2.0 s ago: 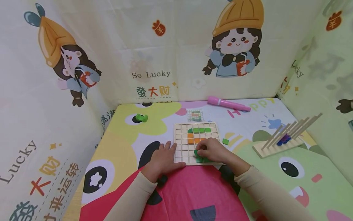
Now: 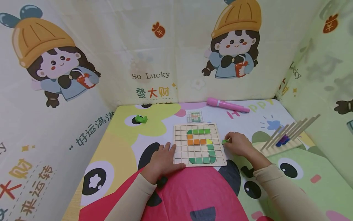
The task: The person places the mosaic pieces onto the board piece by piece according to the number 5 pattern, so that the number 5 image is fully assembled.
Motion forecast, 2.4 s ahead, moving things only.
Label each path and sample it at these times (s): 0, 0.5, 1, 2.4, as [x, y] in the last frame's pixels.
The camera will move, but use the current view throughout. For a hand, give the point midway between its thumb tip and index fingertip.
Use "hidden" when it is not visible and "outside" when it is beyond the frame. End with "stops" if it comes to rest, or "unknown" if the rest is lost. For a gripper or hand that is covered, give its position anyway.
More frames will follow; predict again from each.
light green square mosaic piece: [224, 142] [225, 142] [221, 139] [190, 154]
right hand: [226, 144] [228, 145] [223, 141] [192, 154]

